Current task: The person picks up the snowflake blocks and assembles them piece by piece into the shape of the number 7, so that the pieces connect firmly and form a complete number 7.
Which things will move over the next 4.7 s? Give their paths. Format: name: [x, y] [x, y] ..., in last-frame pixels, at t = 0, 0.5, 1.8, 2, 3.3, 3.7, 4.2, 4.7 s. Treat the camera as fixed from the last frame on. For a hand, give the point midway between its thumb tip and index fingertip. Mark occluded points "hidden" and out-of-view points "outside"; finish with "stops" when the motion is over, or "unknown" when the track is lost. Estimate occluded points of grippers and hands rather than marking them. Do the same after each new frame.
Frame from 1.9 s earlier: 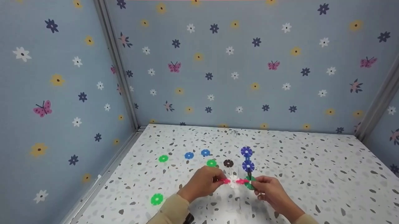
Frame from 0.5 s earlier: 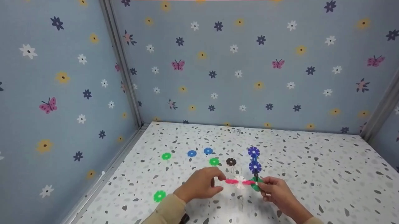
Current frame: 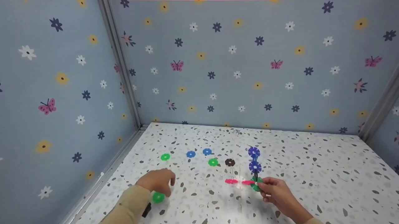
multicolored snowflake block assembly: [256, 182] [255, 182] [251, 181] [253, 180] [256, 181] [258, 173] [266, 162] [267, 162]
light green snowflake disc: [158, 197] [158, 198] [214, 176] [216, 176] [222, 178] [225, 179] [238, 179] [240, 179]
left hand: [167, 186] [156, 193] [209, 170] [213, 170] [218, 173] [222, 173] [232, 174] [237, 177]
right hand: [253, 180] [252, 180] [248, 178] [250, 178] [252, 180] [253, 170] [243, 174] [241, 178]

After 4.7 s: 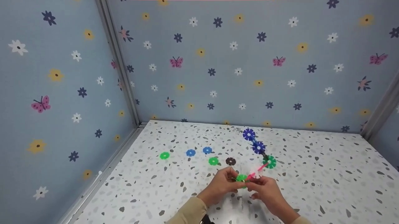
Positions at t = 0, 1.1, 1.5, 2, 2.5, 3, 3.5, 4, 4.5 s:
multicolored snowflake block assembly: [269, 162] [271, 155] [273, 156] [277, 156] [278, 156] [279, 155] [280, 151] [283, 152] [288, 154]
light green snowflake disc: [242, 180] [249, 179] [249, 177] [251, 174] [251, 171] [252, 172] [253, 169] [254, 170] [258, 168]
light green snowflake disc: [214, 161] [214, 162] [222, 169] [237, 173] [243, 174] [245, 174] [247, 172] [248, 172] [251, 171]
left hand: [238, 178] [210, 159] [217, 163] [230, 171] [234, 173] [238, 174] [240, 172] [241, 172] [232, 162]
right hand: [242, 178] [248, 176] [248, 174] [250, 171] [249, 168] [250, 167] [251, 166] [252, 168] [256, 165]

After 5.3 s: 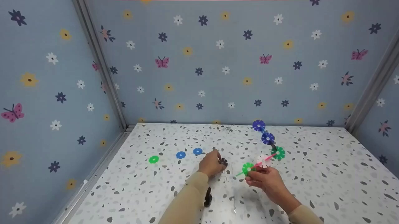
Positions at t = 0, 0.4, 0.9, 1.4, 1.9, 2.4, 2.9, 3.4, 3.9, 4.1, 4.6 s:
multicolored snowflake block assembly: [278, 153] [286, 158] [285, 160] [286, 161] [286, 162] [286, 158] [283, 155] [283, 150] stops
dark brown snowflake disc: [223, 162] [228, 168] [231, 172] [231, 173] [233, 173] [233, 173] [235, 176] [237, 171] stops
left hand: [219, 160] [221, 164] [224, 169] [224, 169] [225, 170] [225, 170] [228, 172] [225, 167] [197, 147] [195, 146] [199, 149]

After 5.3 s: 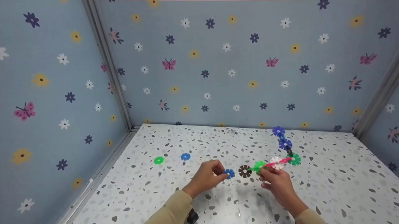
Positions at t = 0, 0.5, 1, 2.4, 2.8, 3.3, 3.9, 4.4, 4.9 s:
light blue snowflake disc: [229, 174] [232, 176] [235, 176] [235, 175] [236, 176] [237, 174] [236, 170] [236, 172] [235, 175]
light blue snowflake disc: [185, 157] [185, 157] [185, 157] hidden [187, 156] [198, 159] [219, 170] [226, 174] [227, 177]
left hand: [222, 171] [225, 174] [228, 176] [184, 151] [181, 153] [195, 155] [214, 166] [220, 169] [221, 172]

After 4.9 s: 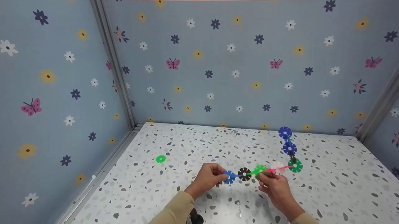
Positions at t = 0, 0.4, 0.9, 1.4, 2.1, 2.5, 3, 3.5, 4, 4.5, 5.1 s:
multicolored snowflake block assembly: [295, 166] [297, 165] [301, 162] [301, 162] [300, 163] [299, 164] [300, 165] [297, 165] [299, 166] [289, 145] [261, 148]
light green snowflake disc: [260, 171] [262, 169] [265, 168] [265, 168] [264, 169] [264, 169] [265, 168] [264, 169] [264, 169] [267, 164] [254, 177]
light green snowflake disc: [252, 173] [254, 171] [257, 171] [257, 171] [256, 172] [255, 171] [256, 169] [255, 171] [256, 170] [261, 170] [254, 185]
dark brown snowflake disc: [244, 174] [246, 173] [249, 171] [249, 172] [248, 172] [248, 172] [249, 169] [247, 171] [249, 171] [255, 175] [253, 194]
light blue snowflake disc: [237, 175] [238, 174] [242, 172] [241, 174] [240, 174] [240, 173] [241, 171] [239, 172] [241, 172] [249, 181] [251, 203]
light blue snowflake disc: [229, 177] [230, 175] [233, 174] [233, 176] [232, 175] [231, 175] [232, 172] [231, 174] [232, 173] [242, 186] [249, 213]
light green snowflake disc: [161, 159] [161, 159] [161, 159] [162, 157] [167, 161] [187, 164] [213, 171] [221, 175] [224, 175] [235, 193] [248, 222]
left hand: [223, 173] [221, 170] [193, 159] [162, 154] [164, 156] [183, 160] [207, 169] [215, 174] [218, 176] [227, 189] [221, 142]
right hand: [254, 170] [255, 168] [259, 166] [259, 167] [258, 168] [258, 167] [260, 165] [259, 166] [260, 167] [262, 161] [251, 175]

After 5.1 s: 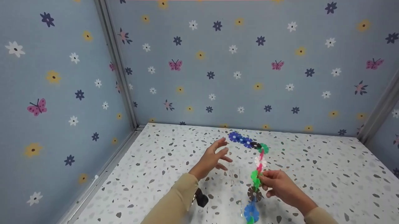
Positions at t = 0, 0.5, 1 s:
multicolored snowflake block assembly: [263, 149] [248, 150] hidden
light green snowflake disc: [256, 177] [249, 174] hidden
left hand: [223, 142] [212, 140] unknown

